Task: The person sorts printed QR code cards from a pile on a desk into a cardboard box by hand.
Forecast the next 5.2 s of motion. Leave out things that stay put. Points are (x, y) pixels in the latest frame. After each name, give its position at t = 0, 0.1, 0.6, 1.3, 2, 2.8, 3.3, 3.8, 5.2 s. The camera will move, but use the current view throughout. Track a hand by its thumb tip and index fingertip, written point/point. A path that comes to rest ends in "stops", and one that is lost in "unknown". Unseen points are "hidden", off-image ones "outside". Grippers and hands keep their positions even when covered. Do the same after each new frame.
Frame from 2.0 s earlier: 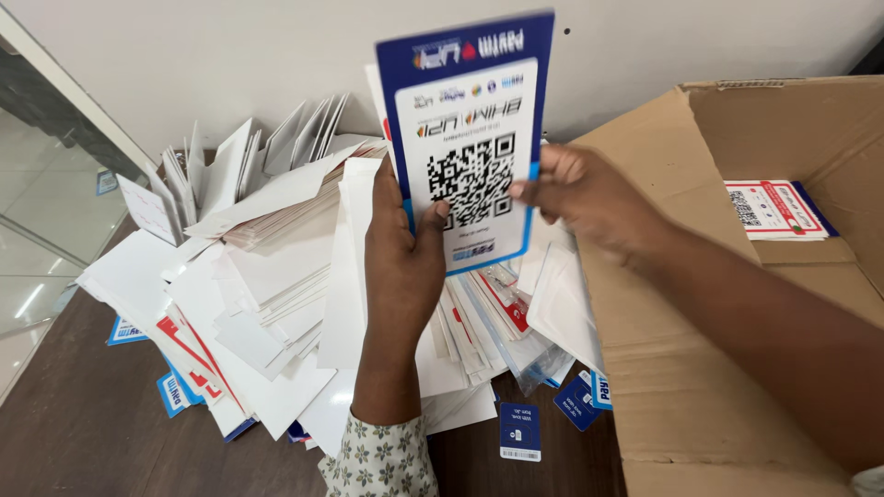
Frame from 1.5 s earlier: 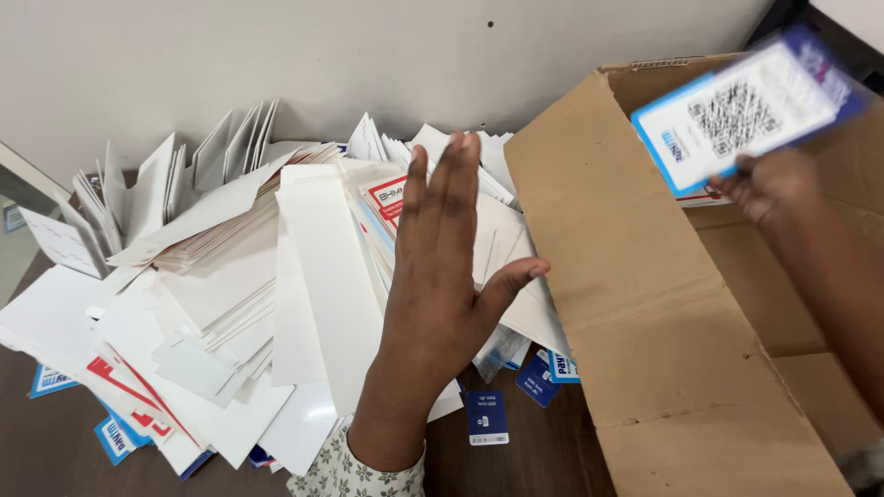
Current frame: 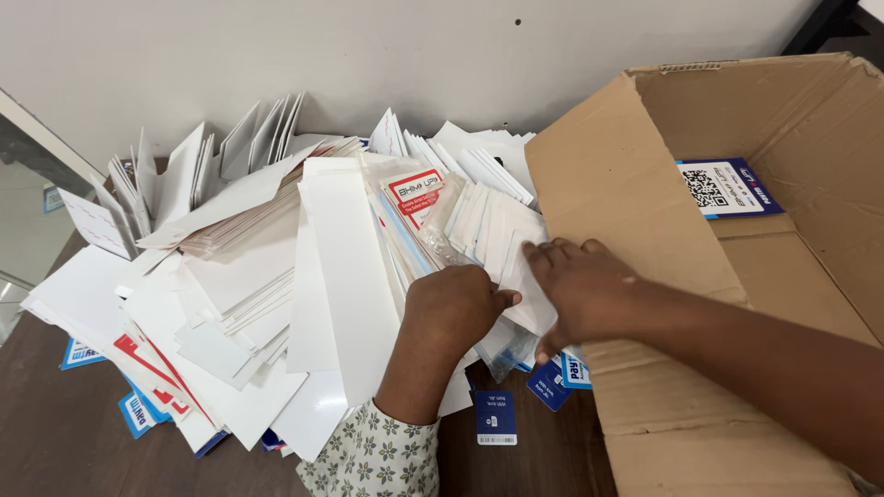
Airtel and blue-bordered Paytm card stack: hidden hidden hidden (515, 205) (448, 168) (441, 139) (484, 146) (478, 169) (715, 184)
red Airtel QR card with white back: hidden hidden hidden hidden hidden hidden (590, 103) (587, 143) (587, 143)
left hand: (518, 298)/(479, 314) (518, 297)/(482, 309) (517, 268)/(495, 286) (482, 218)/(400, 141) (393, 195)/(359, 161) (404, 187)/(394, 176) (439, 200)/(411, 165) (440, 192)/(392, 143) (523, 250)/(486, 175)
right hand: (542, 359)/(532, 238) (537, 361)/(528, 243) (544, 309)/(553, 285) (570, 185)/(546, 149) (520, 139)/(546, 48) (471, 205)/(484, 140) (496, 190)/(503, 141) (493, 204)/(502, 148) (722, 178)/(738, 204)

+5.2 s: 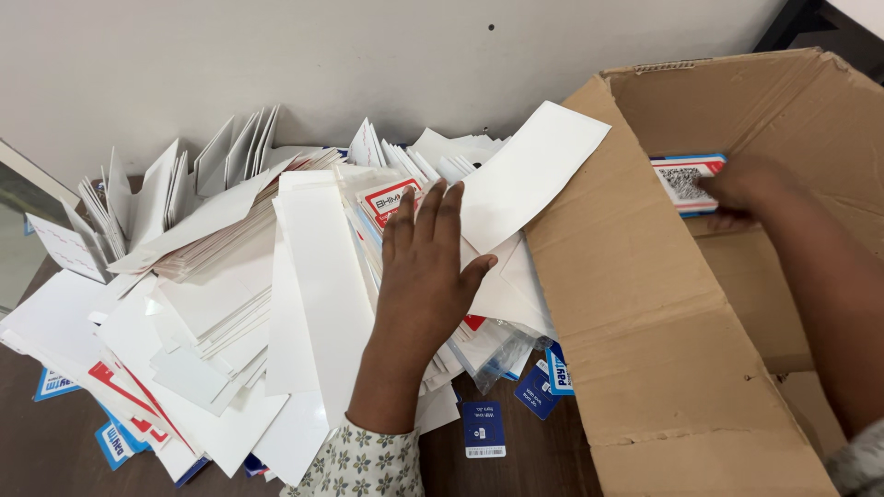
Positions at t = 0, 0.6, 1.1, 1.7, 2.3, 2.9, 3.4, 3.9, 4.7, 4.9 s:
red Airtel QR card with white back: (528, 173) (516, 178) (477, 199) (470, 223) (547, 261) (536, 281) (487, 265) (443, 311) outside outside
large bundle of mixed QR cards: hidden hidden hidden (470, 271) (481, 279) (404, 242) (353, 253) (334, 267) stops
red Airtel QR card stack: hidden hidden hidden hidden hidden hidden hidden (454, 341) (428, 463) (431, 471)
left hand: (493, 260)/(453, 186) (479, 264)/(437, 194) (453, 266)/(395, 203) (490, 281)/(503, 241) (474, 273)/(478, 272) (294, 207)/(322, 181) (273, 245)/(214, 210) (487, 402)/(453, 330) outside/(401, 447) (412, 496)/(336, 462)
right hand: (693, 178)/(710, 203) (524, 229)/(502, 193) (533, 215)/(503, 185) (525, 238)/(499, 209) (534, 228)/(513, 202) (550, 206)/(533, 181) (527, 213)/(526, 191) (534, 197)/(540, 175) (436, 394)/(419, 374) (413, 390)/(395, 381)

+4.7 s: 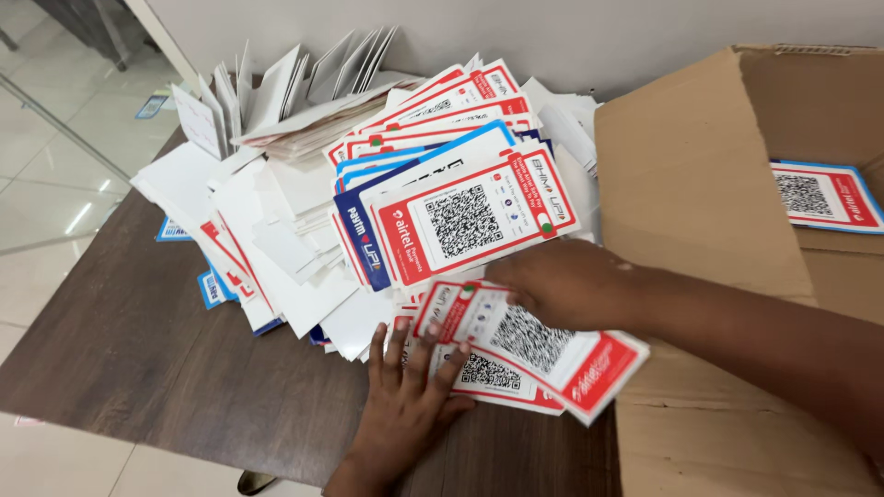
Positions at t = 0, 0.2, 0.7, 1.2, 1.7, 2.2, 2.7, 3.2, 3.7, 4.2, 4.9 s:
red Airtel QR card with white back: (532, 342) (479, 320) (492, 362) hidden hidden hidden hidden hidden hidden hidden hidden
red Airtel QR card stack: hidden hidden hidden (457, 362) (551, 129) (568, 91) outside (792, 170) (794, 162) stops
red Airtel QR card stack: (483, 370) (487, 375) (535, 310) (516, 349) (516, 349) (516, 349) (516, 349) (516, 349) (516, 349) (500, 347) (507, 416)
left hand: (475, 401)/(466, 345) (462, 395)/(411, 338) (447, 405)/(406, 356) (430, 410)/(444, 410) (511, 233)/(394, 169) (523, 149)/(474, 90) (576, 161)/(527, 72) (572, 152)/(523, 66) (527, 251)/(523, 191) (487, 229)/(497, 178) (471, 247)/(464, 168)
right hand: (509, 308)/(494, 288) (489, 299)/(473, 288) (496, 380)/(467, 317) (490, 357)/(475, 335) (559, 159)/(566, 127) (573, 148)/(565, 119) outside (767, 206)/(762, 210) (806, 135)/(805, 132) (531, 344)/(518, 296) (543, 439)/(498, 351)

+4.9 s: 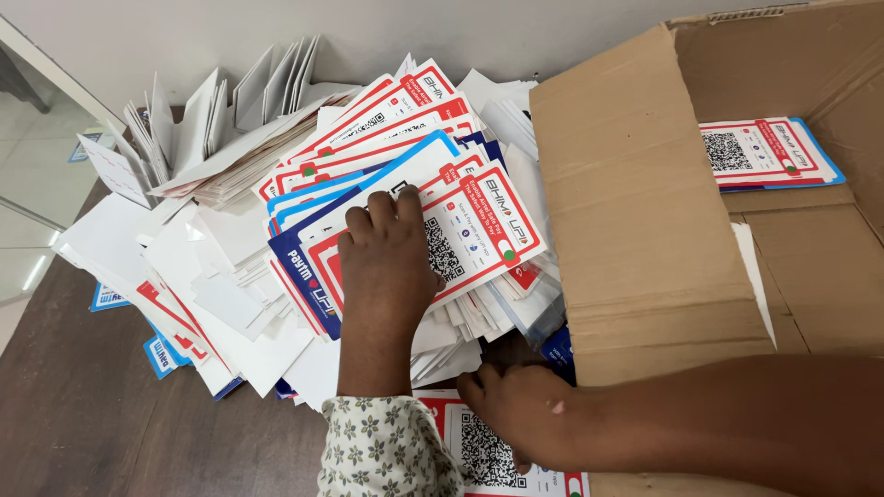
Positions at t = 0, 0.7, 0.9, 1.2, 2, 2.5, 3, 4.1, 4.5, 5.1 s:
red Airtel QR card stack: (495, 449) (495, 457) (489, 423) (498, 177) (499, 131) (787, 9) (747, 154) (760, 151) stops
red Airtel BHIM UPI card: (428, 248) (441, 231) (444, 183) (344, 126) hidden hidden hidden hidden hidden hidden
red and blue QR card stack: hidden hidden hidden hidden (412, 250) (412, 250) (412, 250) (421, 258) (438, 253) (447, 248)
left hand: (427, 279)/(405, 196) (425, 221)/(394, 201) (408, 201)/(386, 190) (317, 165)/(330, 152) (469, 174)/(438, 130) (487, 181)/(436, 106) (489, 192)/(443, 114) (455, 319)/(423, 186) (450, 273)/(394, 184) (436, 233)/(408, 168)
right hand: (534, 471)/(475, 381) (513, 456)/(492, 406) (490, 397)/(484, 375) (566, 164)/(563, 145) (521, 183)/(523, 124) (830, 18)/outside (747, 175)/(738, 172) (474, 326)/(471, 326) (477, 277)/(472, 288) (478, 278)/(475, 284)

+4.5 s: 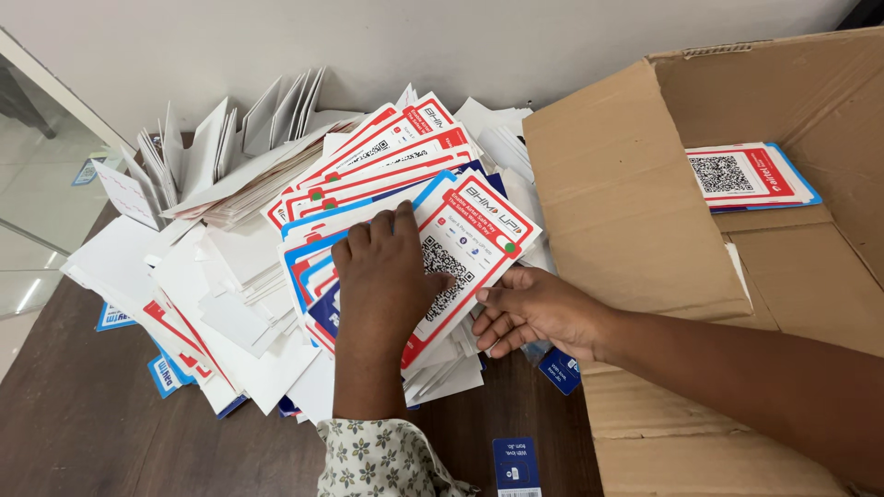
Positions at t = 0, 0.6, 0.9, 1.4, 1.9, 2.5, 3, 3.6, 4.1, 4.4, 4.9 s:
red and blue QR card stack: (442, 269) (451, 264) (454, 262) (483, 190) (477, 170) (550, 116) (767, 167) (723, 175) (733, 178) stops
red Airtel QR card stack: hidden hidden hidden hidden (437, 288) (437, 288) (437, 288) (436, 275) (448, 269) (457, 270) (458, 273)
left hand: (452, 289)/(401, 205) (440, 250)/(414, 190) (443, 248)/(425, 183) (444, 204)/(419, 182) (448, 189)/(420, 157) (472, 204)/(391, 129) (463, 311)/(409, 205) (409, 270)/(385, 187) (413, 253)/(425, 169) (457, 276)/(427, 186) (475, 267)/(430, 202)
right hand: (479, 292)/(474, 303) (480, 293)/(476, 299) (483, 286)/(482, 300) (490, 272)/(493, 268) (519, 212)/(511, 204) (589, 140)/(581, 146) (764, 187)/(765, 183) (721, 187)/(740, 217) (487, 342)/(493, 334) (481, 332)/(483, 339) (484, 305)/(475, 305)

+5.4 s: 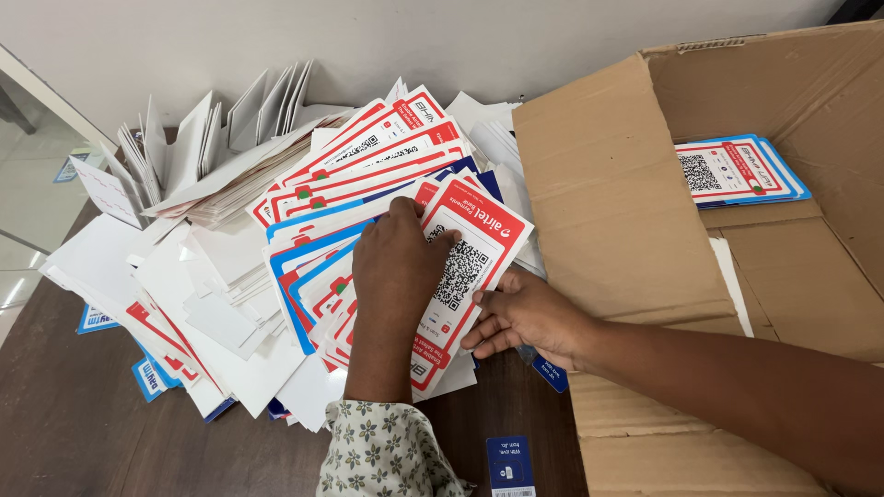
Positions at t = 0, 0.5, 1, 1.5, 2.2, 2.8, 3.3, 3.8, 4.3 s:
red Airtel QR card stack: (453, 283) (456, 278) (480, 206) (510, 168) (766, 35) (743, 161) (730, 170) stops
left hand: (457, 238)/(417, 221) (467, 248)/(425, 220) (468, 213)/(417, 132) (470, 212)/(419, 125) (489, 299)/(432, 180) (469, 309)/(428, 191) (449, 303)/(408, 191) (453, 292)/(399, 207) (469, 285)/(411, 205)
right hand: (477, 295)/(465, 297) (474, 295)/(465, 299) (494, 260)/(487, 255) (520, 204)/(525, 187) (732, 77)/(718, 81) (731, 176)/(721, 200) (765, 39)/(755, 65) (484, 327)/(483, 334) (484, 301)/(472, 305)

